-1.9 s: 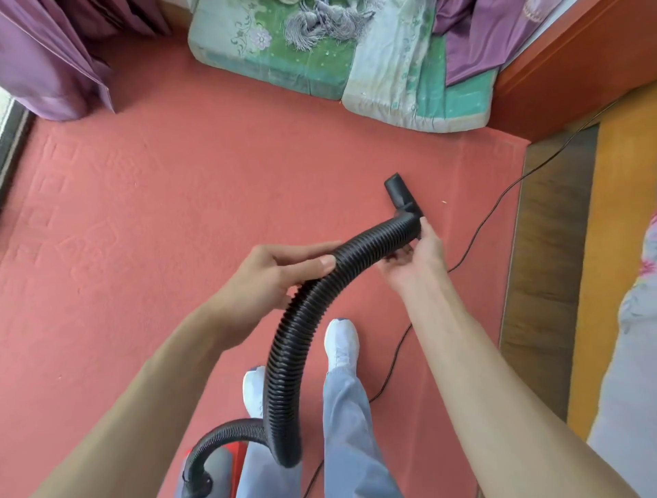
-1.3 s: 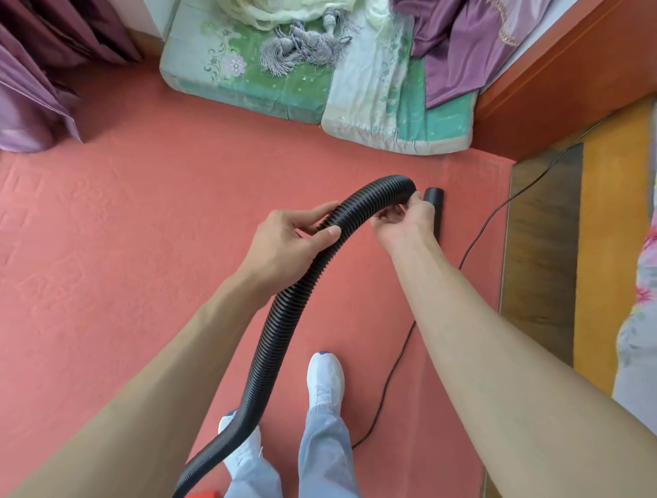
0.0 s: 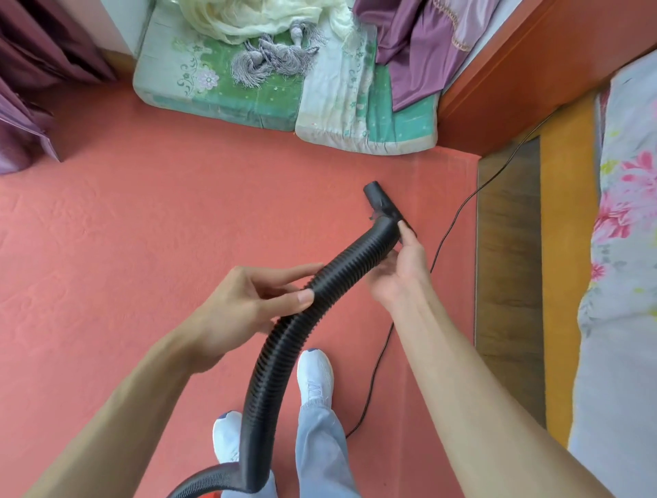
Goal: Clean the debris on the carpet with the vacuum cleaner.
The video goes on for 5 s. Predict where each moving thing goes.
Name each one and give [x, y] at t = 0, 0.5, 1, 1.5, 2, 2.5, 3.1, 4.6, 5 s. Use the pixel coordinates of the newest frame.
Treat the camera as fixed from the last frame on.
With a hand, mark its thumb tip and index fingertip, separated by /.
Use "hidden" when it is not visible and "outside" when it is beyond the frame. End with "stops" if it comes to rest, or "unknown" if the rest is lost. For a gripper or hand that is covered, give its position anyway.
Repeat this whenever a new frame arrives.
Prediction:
black vacuum cleaner hose with wand and nozzle: [344, 272] [362, 309] [376, 315] [384, 321] [389, 309] [376, 308] [351, 330] [396, 276] [398, 298]
left hand: [314, 296]/[329, 269] [337, 338]/[348, 311] [357, 338]/[366, 314] [375, 348]/[385, 334] [389, 326]/[391, 331] [369, 322]/[374, 344] [320, 370]/[331, 391] [398, 294]/[412, 303] [396, 319]/[407, 332]
right hand: [390, 219]/[375, 231] [392, 250]/[386, 261] [403, 254]/[395, 263] [401, 263]/[394, 273] [409, 253]/[396, 264] [397, 255]/[383, 263] [363, 276]/[354, 286] [376, 224]/[375, 234] [385, 240]/[379, 250]

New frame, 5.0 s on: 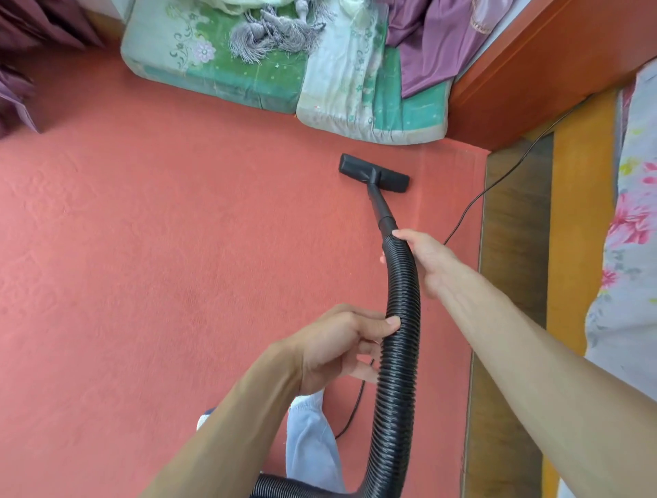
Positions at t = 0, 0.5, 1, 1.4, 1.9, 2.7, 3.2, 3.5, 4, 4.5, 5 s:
black vacuum cleaner hose with wand and nozzle: [403, 300] [342, 312] [248, 335] [208, 350] [110, 380] [82, 336] [177, 270] [231, 227] [172, 244] [179, 248] [63, 318]
left hand: [403, 326]/[414, 341] [319, 337]/[342, 358] [201, 363]/[249, 374] [103, 417]/[185, 397] [12, 443]/[75, 431] outside/[21, 365] [82, 302]/[135, 285] [192, 240]/[210, 232] [89, 284]/[147, 271] [119, 292]/[164, 274] outside/[12, 367]
right hand: [391, 234]/[383, 245] [349, 242]/[344, 259] [269, 260]/[278, 278] [224, 248]/[242, 256] [113, 281]/[140, 287] [144, 226]/[156, 242] [217, 186]/[225, 200] [234, 156]/[250, 172] [195, 172]/[202, 184] [169, 172]/[186, 186] [67, 237]/[97, 245]

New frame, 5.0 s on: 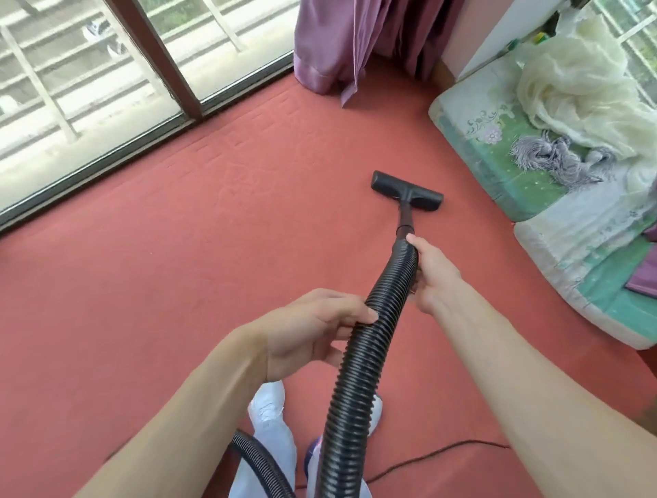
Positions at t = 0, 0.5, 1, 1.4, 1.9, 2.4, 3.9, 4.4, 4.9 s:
black vacuum cleaner hose with wand and nozzle: [388, 300] [381, 330] [292, 303] [161, 355] [270, 289] [440, 352] [338, 277] [306, 269] [306, 269]
left hand: [378, 324]/[391, 329] [342, 374]/[382, 365] [251, 344]/[285, 328] [29, 435]/[123, 399] [232, 321]/[256, 315] [438, 390]/[454, 380] [304, 274]/[320, 266] [282, 251]/[277, 259] [82, 369]/[87, 371]
right hand: [400, 238]/[398, 249] [395, 258]/[387, 275] [316, 223]/[326, 238] [200, 270]/[225, 282] [270, 209]/[295, 221] [484, 299]/[479, 309] [359, 273]/[361, 280] [356, 266]/[352, 277] [241, 289]/[262, 292]

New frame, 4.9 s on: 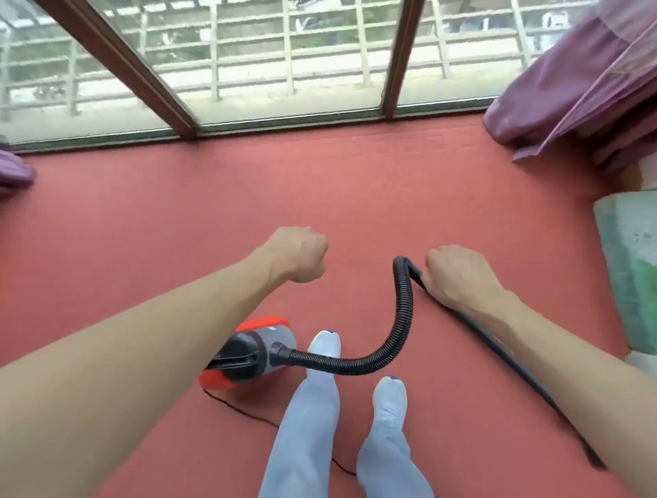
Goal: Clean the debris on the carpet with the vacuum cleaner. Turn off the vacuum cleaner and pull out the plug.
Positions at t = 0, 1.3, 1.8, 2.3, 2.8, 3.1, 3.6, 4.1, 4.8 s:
left hand: [313, 255]/[308, 258] [176, 384]/[184, 368] [194, 379]/[200, 364] [203, 377]/[204, 360] [112, 395]/[130, 390] outside unknown
right hand: [426, 263]/[438, 273] [201, 371]/[195, 352] [209, 369]/[207, 351] [208, 368]/[207, 350] [176, 353]/[180, 362] [19, 367]/[34, 374] unknown

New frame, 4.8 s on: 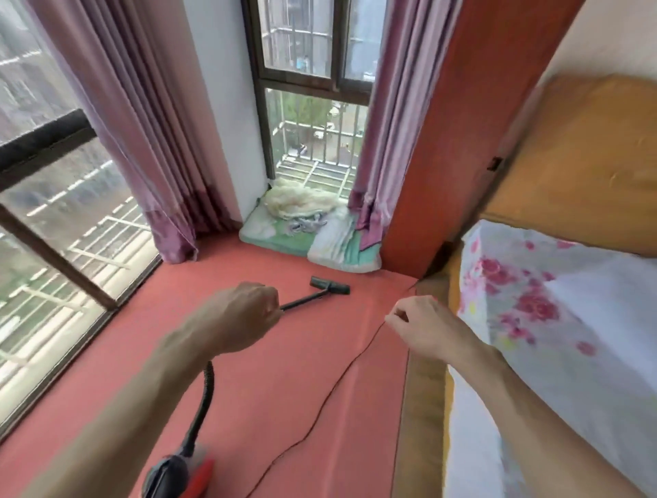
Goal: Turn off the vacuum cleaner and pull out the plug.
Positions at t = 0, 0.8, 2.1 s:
left hand: [282, 306]/[274, 312] [470, 225]/[456, 228] [519, 159]/[510, 164]
right hand: [387, 312]/[395, 325] [550, 247]/[563, 256] [536, 148]/[546, 147]

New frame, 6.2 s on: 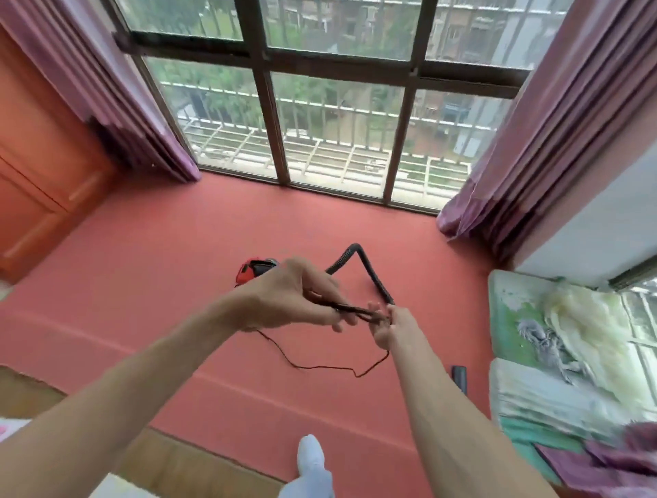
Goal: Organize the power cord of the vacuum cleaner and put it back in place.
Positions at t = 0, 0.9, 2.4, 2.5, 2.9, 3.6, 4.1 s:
black power cord with plug: [349, 311] [360, 262] hidden [163, 230] [195, 248] [233, 199] [182, 216]
left hand: [340, 323]/[355, 322] [315, 228]/[357, 227] unknown
right hand: [383, 315]/[381, 309] [393, 198]/[374, 199] unknown

